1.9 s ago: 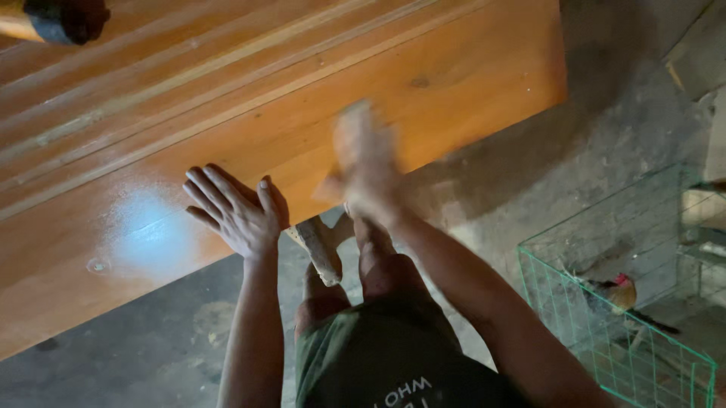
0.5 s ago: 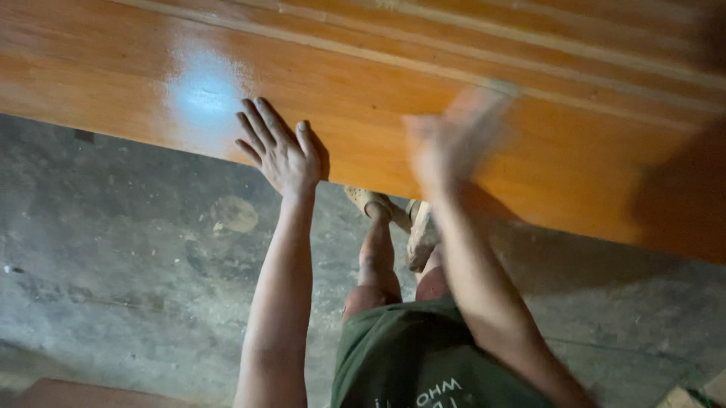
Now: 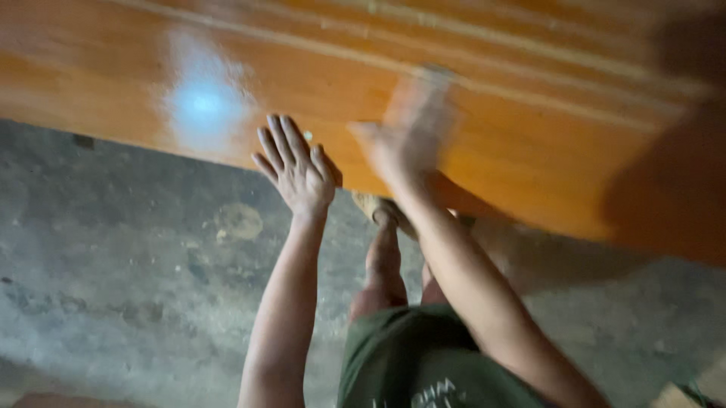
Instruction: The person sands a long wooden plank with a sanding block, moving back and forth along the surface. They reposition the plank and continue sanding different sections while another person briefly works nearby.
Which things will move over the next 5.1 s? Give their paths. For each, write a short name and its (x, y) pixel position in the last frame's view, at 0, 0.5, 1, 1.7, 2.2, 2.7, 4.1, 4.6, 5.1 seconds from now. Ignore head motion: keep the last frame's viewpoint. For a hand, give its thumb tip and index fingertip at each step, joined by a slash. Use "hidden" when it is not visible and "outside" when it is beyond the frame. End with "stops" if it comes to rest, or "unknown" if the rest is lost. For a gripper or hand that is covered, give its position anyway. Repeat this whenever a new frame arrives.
small blue-green sanding block: (431, 85) (446, 83) (423, 93) (481, 111) (227, 69) (254, 47) (406, 74) (180, 39) (60, 21)
left hand: (316, 145)/(284, 120) (321, 139)/(288, 111) (320, 257)/(292, 257) (339, 232)/(323, 210) (211, 140)/(173, 119) (217, 106)/(171, 79) (168, 124)/(125, 106) (85, 94)/(47, 74) (75, 86)/(25, 60)
right hand: (369, 129)/(418, 89) (372, 109)/(423, 70) (370, 139)/(406, 87) (439, 155)/(470, 104) (228, 140)/(232, 73) (225, 113)/(248, 48) (348, 110)/(381, 52) (174, 113)/(167, 39) (76, 105)/(45, 21)

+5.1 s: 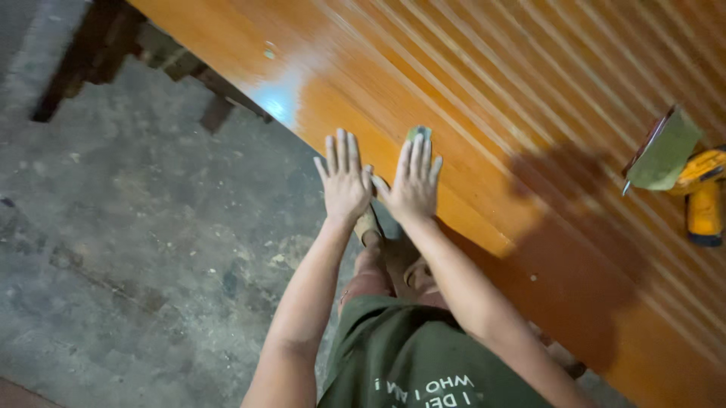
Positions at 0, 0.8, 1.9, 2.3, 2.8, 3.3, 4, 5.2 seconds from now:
small blue-green sanding block: (419, 139) (491, 216) (473, 188) (470, 241) (492, 282) outside outside outside
left hand: (369, 163)/(348, 130) (328, 245)/(294, 226) (473, 168)/(469, 177) (493, 220)/(476, 222) (524, 275)/(517, 275) outside/(536, 407) outside outside
right hand: (371, 181)/(412, 136) (470, 243)/(480, 211) (480, 175)/(475, 166) (473, 231)/(482, 229) (502, 279)/(497, 275) outside/(535, 406) outside outside

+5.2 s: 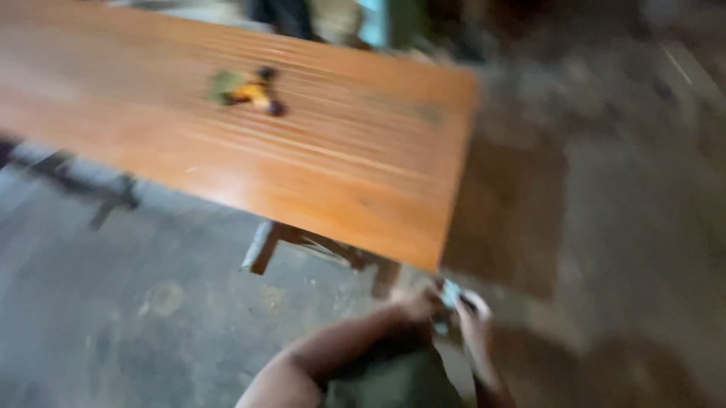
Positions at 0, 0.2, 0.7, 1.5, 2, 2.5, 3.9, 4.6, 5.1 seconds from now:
small blue-green sanding block: (450, 296) (476, 262) (498, 207) (471, 196) (438, 225) (413, 213) (367, 214) (320, 194) (357, 181)
left hand: (453, 307)/(454, 303) (483, 277)/(483, 280) (501, 215)/(498, 219) (475, 203)/(468, 205) (441, 229)/(439, 229) (382, 237)/(383, 238) (390, 203)/(367, 209) (342, 189)/(323, 191) (369, 176)/(349, 176)
right hand: (455, 294)/(458, 286) (480, 261)/(483, 254) (502, 198)/(500, 197) (466, 183)/(462, 185) (434, 210)/(429, 216) (415, 209)/(405, 213) (358, 160)/(358, 135) stops

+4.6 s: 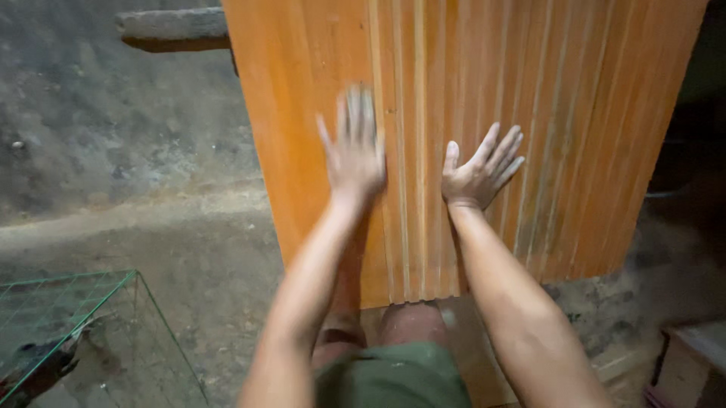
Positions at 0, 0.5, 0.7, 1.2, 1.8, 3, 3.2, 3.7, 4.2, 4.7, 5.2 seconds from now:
small blue-green sanding block: (358, 100) (402, 164) (391, 4) (394, 14) (409, 4) (408, 107) (410, 162) hidden hidden hidden hidden
left hand: (380, 139)/(365, 103) (414, 183)/(406, 144) (419, 72)/(400, 25) (425, 77)/(404, 31) (438, 57)/(412, 5) (336, 112)/(289, 83) (339, 114)/(292, 83) stops
right hand: (451, 144)/(500, 125) (447, 144)/(497, 125) (447, 144)/(497, 124) (448, 144)/(497, 125) (450, 140)/(497, 122) (367, 162)/(407, 117) (367, 190)/(408, 142) (364, 187)/(408, 134) (362, 159)/(406, 102) (350, 67)/outside (356, 78)/(410, 11)

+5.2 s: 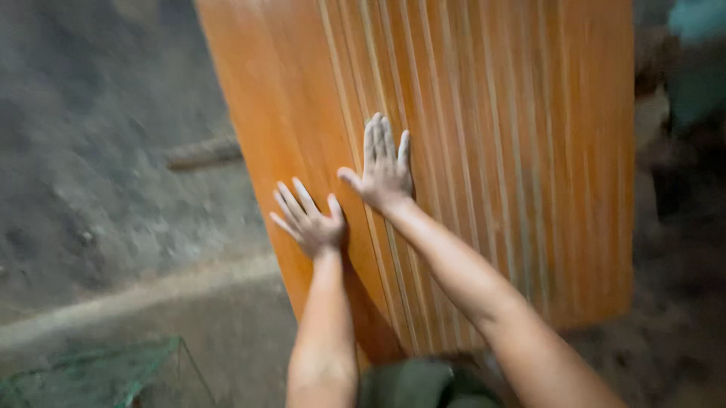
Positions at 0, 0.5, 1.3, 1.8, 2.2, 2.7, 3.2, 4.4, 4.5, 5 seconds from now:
small blue-green sanding block: hidden hidden hidden hidden hidden hidden (445, 310) (553, 314) (573, 314) (617, 288)
left hand: (332, 197)/(293, 181) (333, 199)/(292, 182) (333, 198)/(294, 181) (333, 200)/(294, 182) (333, 200)/(293, 183) (333, 195)/(292, 179) (352, 200)/(305, 164) (406, 318)/(366, 291) (428, 321)/(388, 293) (472, 333)/(443, 299)
right hand: (339, 175)/(373, 124) (339, 168)/(373, 122) (372, 264)/(403, 215) (368, 229)/(404, 178) (354, 160)/(394, 113) (404, 339)/(425, 301) (447, 324)/(450, 305) (552, 309)/(551, 310) (570, 310)/(570, 311) (614, 285)/(613, 285)

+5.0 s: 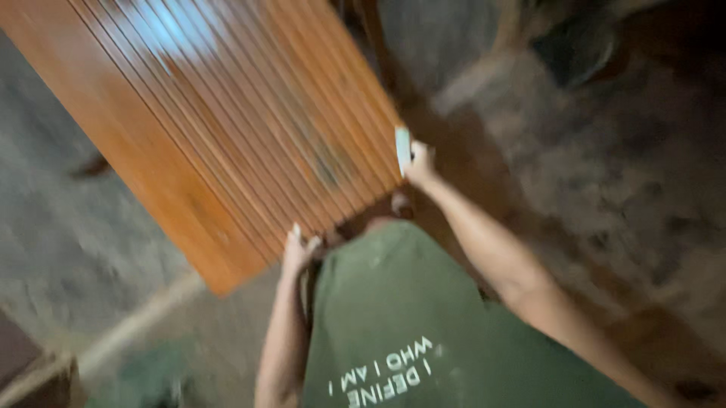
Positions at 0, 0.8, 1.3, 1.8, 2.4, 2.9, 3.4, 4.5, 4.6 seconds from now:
small blue-green sanding block: (403, 150) (365, 170) (320, 145) (305, 149) (351, 185) (266, 199) (205, 229) (49, 130) (48, 126)
left hand: (323, 234)/(296, 216) (323, 217)/(325, 205) (290, 119)/(317, 41) (345, 122)/(349, 42) (273, 258)/(277, 264) (232, 288)/(242, 280) (202, 375)/(225, 373) (49, 289)/(66, 285) (18, 270)/(36, 265)
right hand: (397, 148)/(401, 149) (350, 167)/(357, 164) (306, 158)/(313, 143) (281, 172)/(289, 163) (340, 186)/(347, 181) (264, 205)/(268, 204) (199, 236)/(203, 223) (41, 132)/(47, 117) (37, 127)/(47, 115)

